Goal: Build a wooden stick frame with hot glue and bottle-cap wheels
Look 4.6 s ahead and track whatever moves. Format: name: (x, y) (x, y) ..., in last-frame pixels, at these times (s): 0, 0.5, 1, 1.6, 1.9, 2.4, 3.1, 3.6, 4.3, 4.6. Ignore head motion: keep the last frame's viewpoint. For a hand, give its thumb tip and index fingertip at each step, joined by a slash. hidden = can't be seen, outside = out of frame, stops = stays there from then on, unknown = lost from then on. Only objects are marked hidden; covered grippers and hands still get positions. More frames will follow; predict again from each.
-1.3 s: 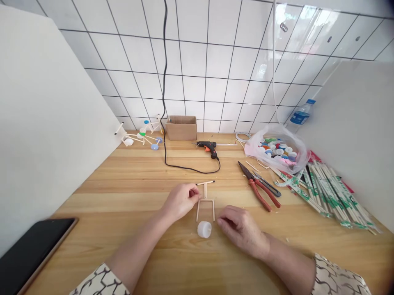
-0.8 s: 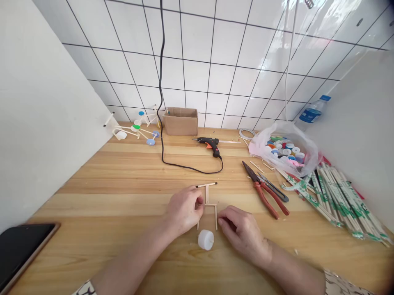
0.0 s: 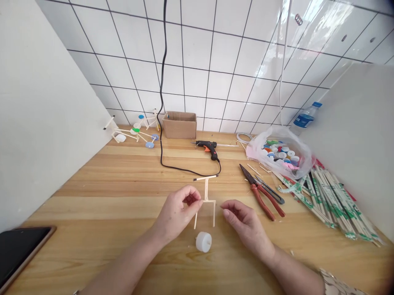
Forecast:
wooden stick frame with black-tipped handlebar: (206, 195) (220, 207) (221, 208) (222, 211) (223, 213) (217, 227) (219, 233) stops
left hand: (201, 201)/(199, 205) (212, 213)/(210, 215) (215, 215)/(210, 224) (215, 215)/(209, 227) (217, 217)/(210, 229) (223, 219)/(219, 227) (224, 225)/(225, 236) (224, 227)/(228, 239) (225, 228)/(226, 239) (224, 226)/(225, 237)
right hand: (223, 210)/(220, 212) (228, 214)/(230, 221) (230, 216)/(232, 225) (229, 218)/(231, 229) (228, 220)/(227, 225) (219, 236)/(222, 245) (234, 220)/(228, 222) (234, 224)/(229, 227) (235, 222)/(229, 226) (235, 223)/(229, 220)

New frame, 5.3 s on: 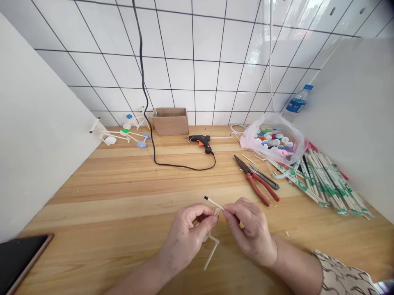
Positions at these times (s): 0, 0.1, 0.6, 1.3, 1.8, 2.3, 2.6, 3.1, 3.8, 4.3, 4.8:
wooden stick frame with black-tipped handlebar: (212, 225) (212, 224) (201, 214) (200, 196) (202, 195) (202, 195) (202, 195) (202, 194) (199, 195) stops
left hand: (219, 217)/(218, 227) (218, 215)/(217, 227) (212, 205)/(210, 216) (198, 194)/(202, 198) (199, 194)/(201, 199) (199, 193)/(202, 199) (200, 193)/(202, 200) (200, 193)/(202, 199) (194, 191)/(196, 198) (190, 197)/(194, 204) (193, 196)/(197, 203)
right hand: (228, 213)/(222, 216) (228, 212)/(222, 216) (223, 201)/(219, 207) (213, 195)/(211, 200) (216, 204)/(214, 206) (213, 199)/(211, 201) (213, 200)/(210, 202) (213, 199)/(209, 201) (223, 181)/(218, 180) (226, 176)/(222, 175) (225, 160)/(222, 159)

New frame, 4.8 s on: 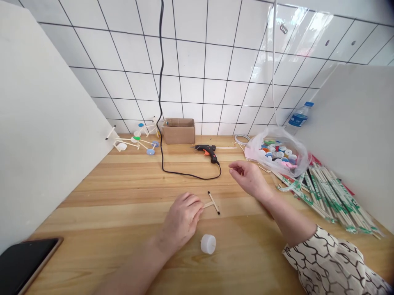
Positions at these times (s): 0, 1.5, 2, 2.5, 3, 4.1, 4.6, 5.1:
black hot glue gun: (209, 150) (240, 124) (246, 190) (239, 199) stops
right hand: (231, 171)/(228, 170) (243, 129)/(242, 135) (249, 198)/(247, 194) (243, 207)/(239, 199) (242, 210)/(239, 205) (241, 209)/(242, 208) (242, 209)/(240, 207) (241, 209)/(238, 206)

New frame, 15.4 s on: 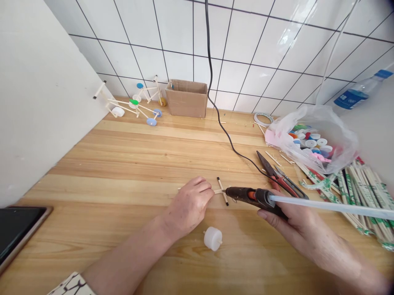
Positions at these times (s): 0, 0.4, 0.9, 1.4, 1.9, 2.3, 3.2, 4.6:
black hot glue gun: (255, 198) (255, 199) (266, 167) (238, 136) (228, 135) (228, 137) (225, 140) (225, 140)
right hand: (263, 209)/(255, 203) (264, 210)/(256, 206) (268, 179)/(264, 179) (238, 137)/(236, 144) (228, 141)/(229, 137) unknown

